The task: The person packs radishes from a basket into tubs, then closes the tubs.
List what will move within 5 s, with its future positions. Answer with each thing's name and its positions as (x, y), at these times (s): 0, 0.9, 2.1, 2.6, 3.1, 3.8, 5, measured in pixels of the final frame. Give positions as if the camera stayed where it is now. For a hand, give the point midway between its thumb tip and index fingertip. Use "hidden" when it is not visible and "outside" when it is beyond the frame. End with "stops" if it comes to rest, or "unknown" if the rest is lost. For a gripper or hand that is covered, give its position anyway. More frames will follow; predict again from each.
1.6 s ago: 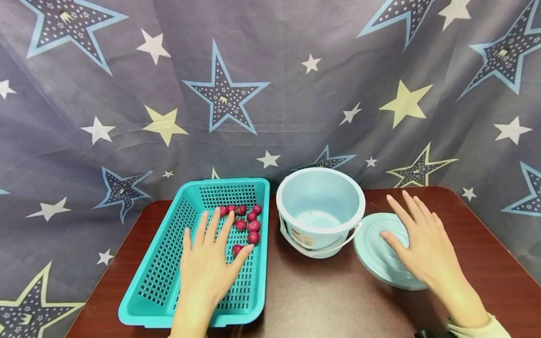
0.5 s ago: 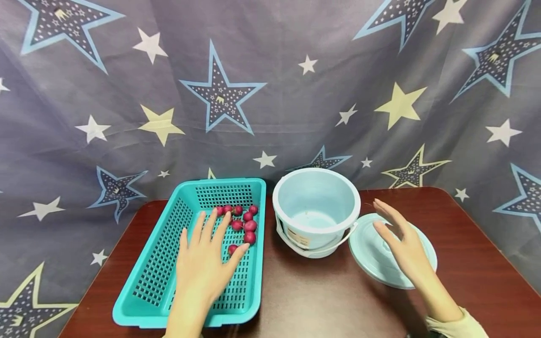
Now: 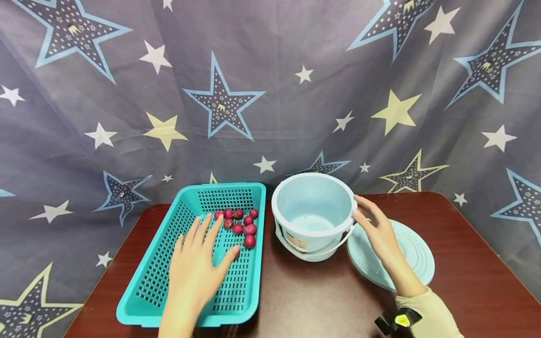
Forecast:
red radish: (236, 253) (236, 253) (235, 254) (235, 251) (231, 246) (236, 218) (295, 208)
left hand: (225, 231) (230, 230) (232, 247) (232, 253) (229, 248) (233, 220) (293, 210)

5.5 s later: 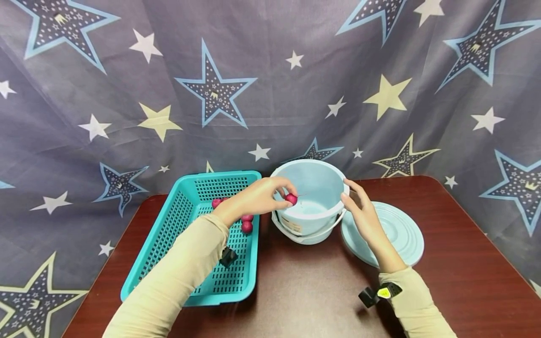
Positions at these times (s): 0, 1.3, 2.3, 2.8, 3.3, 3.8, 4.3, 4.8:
red radish: (291, 199) (301, 204) stops
red radish: (247, 227) (247, 227) (247, 226) (243, 224) (244, 212) (248, 204) (263, 193) (282, 186)
left hand: (288, 201) (243, 207) (244, 228) (243, 225) (243, 215) (247, 205) (262, 194) (279, 187)

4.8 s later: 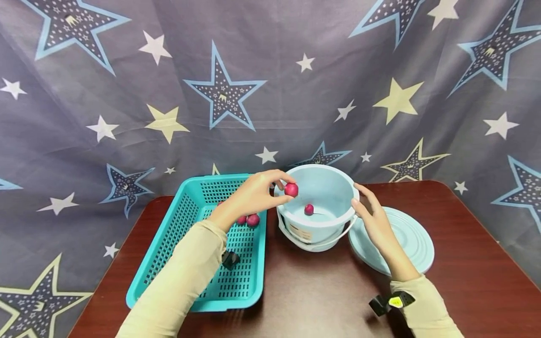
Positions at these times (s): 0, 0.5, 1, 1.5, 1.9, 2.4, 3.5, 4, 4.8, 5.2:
red radish: (291, 190) (304, 200) (305, 211) hidden hidden hidden hidden hidden hidden hidden
red radish: (253, 221) (253, 221) (253, 221) (253, 221) (253, 221) (253, 221) (254, 221) (253, 217) (247, 196) (253, 182)
left hand: (288, 191) (302, 202) (301, 203) (276, 182) (255, 187) (249, 203) (250, 222) (250, 218) (245, 197) (251, 183)

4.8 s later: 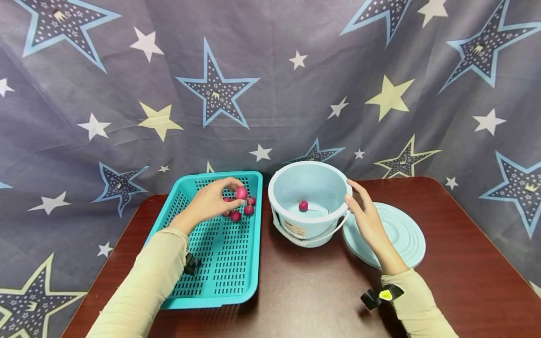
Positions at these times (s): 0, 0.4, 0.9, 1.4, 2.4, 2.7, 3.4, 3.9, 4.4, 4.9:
red radish: (241, 193) (247, 179) (278, 176) (305, 196) (294, 208) (290, 212) stops
left hand: (239, 195) (246, 180) (275, 177) (303, 198) (290, 193) (268, 184) (239, 199) (235, 212) (234, 215) (239, 212)

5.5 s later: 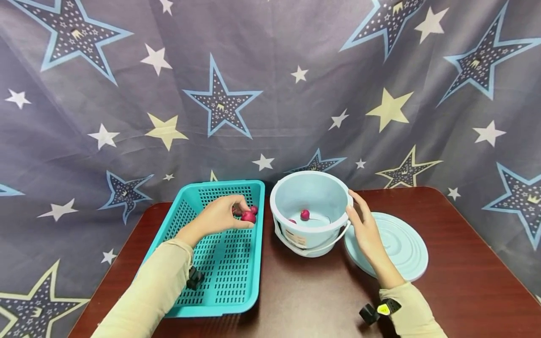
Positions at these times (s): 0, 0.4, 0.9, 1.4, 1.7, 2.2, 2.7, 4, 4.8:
red radish: (248, 218) (261, 213) (280, 204) (300, 212) (302, 213) hidden hidden hidden hidden
left hand: (246, 220) (259, 216) (279, 207) (299, 213) (300, 214) (295, 208) (268, 197) (249, 214) (249, 220)

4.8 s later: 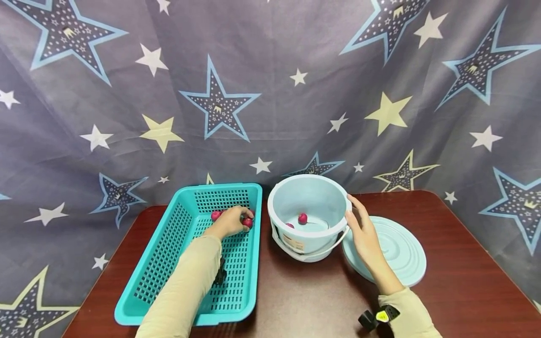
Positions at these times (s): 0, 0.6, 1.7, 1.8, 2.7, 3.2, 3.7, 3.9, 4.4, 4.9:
red radish: (248, 223) (245, 218) (248, 205) (251, 203) (290, 207) (296, 224) stops
left hand: (246, 223) (245, 219) (248, 206) (250, 203) (288, 209) (287, 209) (257, 195) (246, 197) (232, 210) (226, 220)

